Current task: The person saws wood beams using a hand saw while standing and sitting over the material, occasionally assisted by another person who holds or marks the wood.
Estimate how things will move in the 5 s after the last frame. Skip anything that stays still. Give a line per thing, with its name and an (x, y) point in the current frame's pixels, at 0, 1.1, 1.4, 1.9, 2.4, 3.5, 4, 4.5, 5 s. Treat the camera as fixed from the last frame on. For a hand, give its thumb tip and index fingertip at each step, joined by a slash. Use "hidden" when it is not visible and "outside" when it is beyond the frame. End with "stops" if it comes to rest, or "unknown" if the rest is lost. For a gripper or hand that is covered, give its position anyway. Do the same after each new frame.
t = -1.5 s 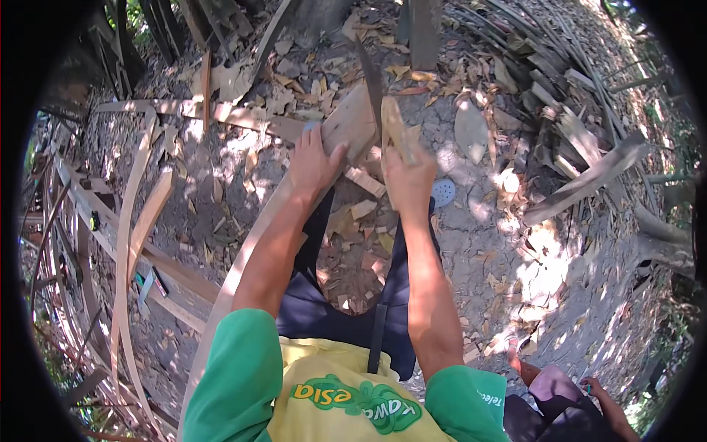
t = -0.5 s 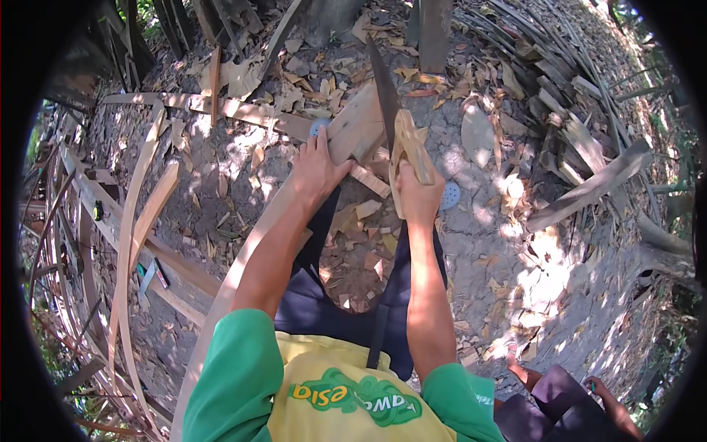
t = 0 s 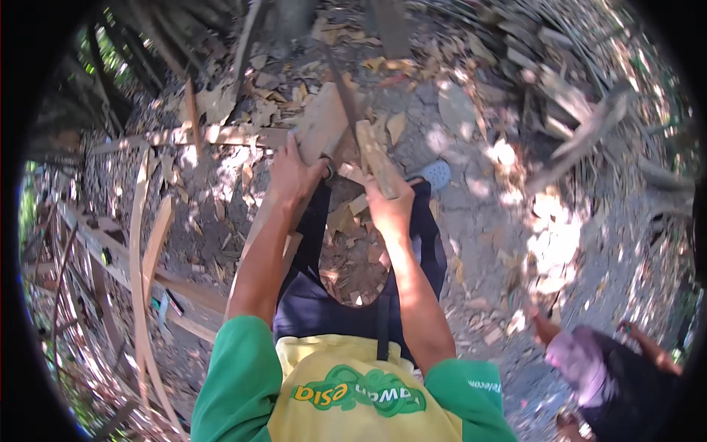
hand saw with wooden handle: (360, 127) (369, 183) (370, 181) (374, 183) (422, 190) (398, 212) (409, 225) (445, 256) (440, 203)
left hand: (326, 159)/(288, 131) (319, 164)/(283, 138) (322, 163)/(286, 138) (319, 163)/(285, 136) (322, 166)/(284, 139) (338, 186)/(302, 155) (318, 208)/(293, 187) (364, 197)/(361, 152) (368, 185)/(370, 141)
right hand: (373, 179)/(381, 157) (381, 240)/(393, 213) (380, 240)/(393, 214) (380, 240)/(394, 215) (428, 245)/(431, 228) (417, 230)/(410, 222) (440, 249)/(430, 244) (458, 298)/(449, 300) (456, 256)/(448, 260)

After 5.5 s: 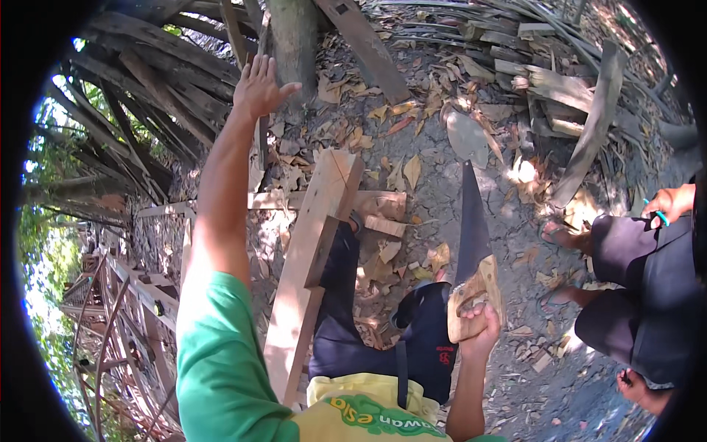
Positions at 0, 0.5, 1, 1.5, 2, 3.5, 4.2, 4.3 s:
hand saw with wooden handle: (474, 252) (470, 281) (452, 294) (385, 249) (378, 220) (307, 207) (307, 247) (300, 220)
left hand: (298, 85)/(266, 58) (292, 337)/(268, 317) (297, 355)/(266, 344) (212, 201)/(210, 205) (281, 319)/(278, 320) (207, 251)/(213, 252) (325, 177)/(335, 167) (316, 123)/(315, 118)
right hand: (489, 300)/(481, 304) (489, 320)/(483, 324) (487, 331)/(478, 336) (426, 280)/(420, 288) (396, 252)/(397, 256) (276, 232)/(306, 228) (247, 257)/(254, 263) (235, 234)/(242, 243)

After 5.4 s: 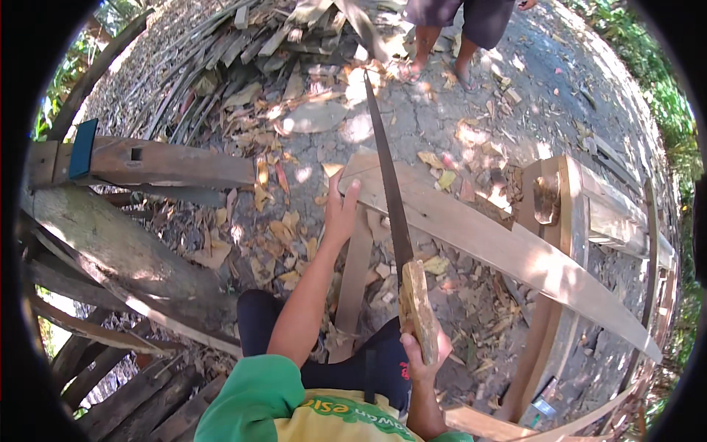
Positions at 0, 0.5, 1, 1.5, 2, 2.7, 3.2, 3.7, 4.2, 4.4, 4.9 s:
hand saw with wooden handle: (404, 249) (401, 279) (401, 308) (398, 304) (398, 304) (393, 301) (387, 274) (381, 268) (397, 300) (382, 256) (379, 235)
left hand: (355, 181)/(345, 168) (356, 174)/(341, 156) (360, 183)/(340, 156) (364, 192)/(344, 161) (366, 196)/(351, 163) (363, 192)/(346, 163) (363, 191)/(347, 164) (361, 190)/(342, 167) (364, 190)/(344, 165) stops
right hand: (401, 332)/(423, 302) (402, 346)/(422, 321) (406, 366)/(424, 345) (403, 366)/(418, 345) (405, 368)/(419, 346) (401, 363)/(414, 338) (399, 348)/(413, 320) (399, 345)/(411, 319) (402, 355)/(417, 330) (395, 325)/(408, 297) (392, 311)/(405, 280)

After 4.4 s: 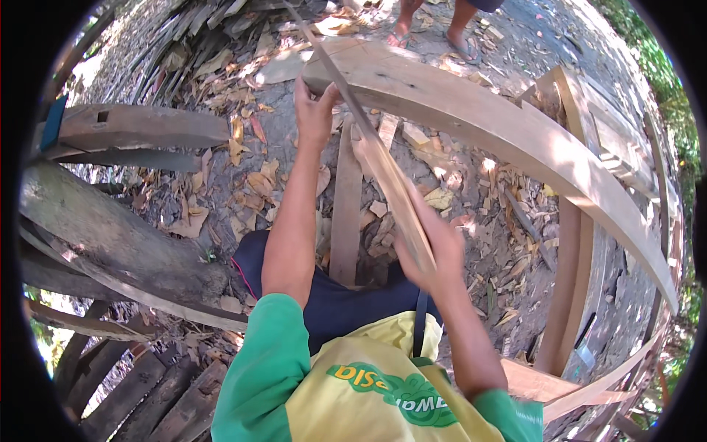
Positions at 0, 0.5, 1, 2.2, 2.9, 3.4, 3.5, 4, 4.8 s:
hand saw with wooden handle: (369, 135) (361, 106) (340, 88) (391, 158) (349, 79) (354, 95) (388, 165) (418, 200) (368, 140)
left hand: (342, 80)/(319, 64) (345, 83)/(326, 66) (333, 84)/(317, 70) (331, 71)/(315, 59) (329, 77)/(316, 67) (326, 79)/(311, 70) (324, 76)/(309, 68) (328, 74)/(311, 66) (321, 82)/(308, 73)
right hand: (402, 239)/(413, 186) (394, 219)/(405, 163) (386, 196)/(388, 145) (428, 264)/(440, 217) (387, 184)/(395, 128) (401, 210)/(408, 154) (425, 264)/(437, 210) (437, 287)/(456, 235) (403, 232)/(417, 174)

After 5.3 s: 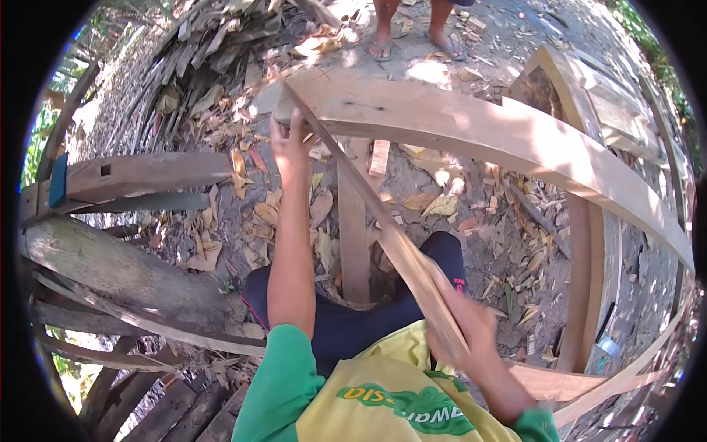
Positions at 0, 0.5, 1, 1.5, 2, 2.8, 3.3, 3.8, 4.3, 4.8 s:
hand saw with wooden handle: (387, 223) (404, 250) (393, 228) (369, 206) (326, 150) (418, 250) (400, 220) (348, 158) (318, 116) (307, 115)
right hand: (417, 305)/(425, 252) (426, 313)/(433, 264) (426, 306)/(433, 259) (406, 284)/(409, 237) (385, 255)/(388, 201) (427, 285)/(432, 250) (427, 274)/(432, 241) (405, 253)/(402, 209) (376, 214)/(373, 161) (371, 204)/(364, 154)

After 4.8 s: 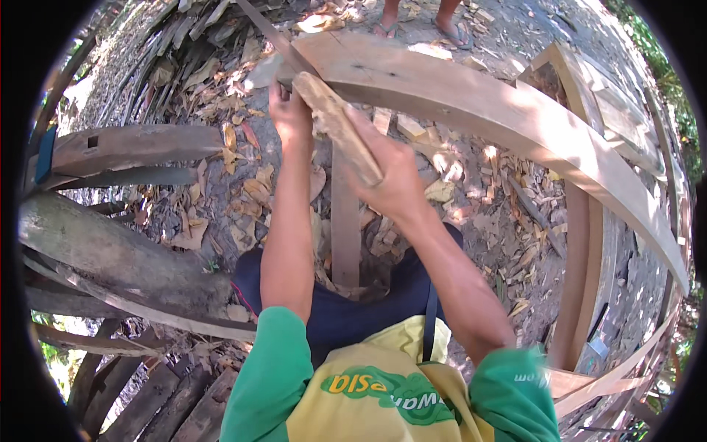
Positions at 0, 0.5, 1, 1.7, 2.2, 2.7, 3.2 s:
hand saw with wooden handle: (305, 77) (315, 96) (348, 136) (351, 113) (371, 122) (337, 86) (300, 53)
left hand: (304, 72)/(282, 66) (293, 73)/(276, 65) (284, 69)/(276, 63) (293, 66)/(292, 63) (297, 65)/(291, 65) (300, 68)/(294, 66) (300, 66)/(297, 63)
right hand: (369, 180)/(366, 124) (374, 202)/(373, 145) (398, 225)/(396, 175) (402, 214)/(403, 171) (406, 207)/(407, 168) (384, 165)/(378, 124) (351, 124)/(346, 89)

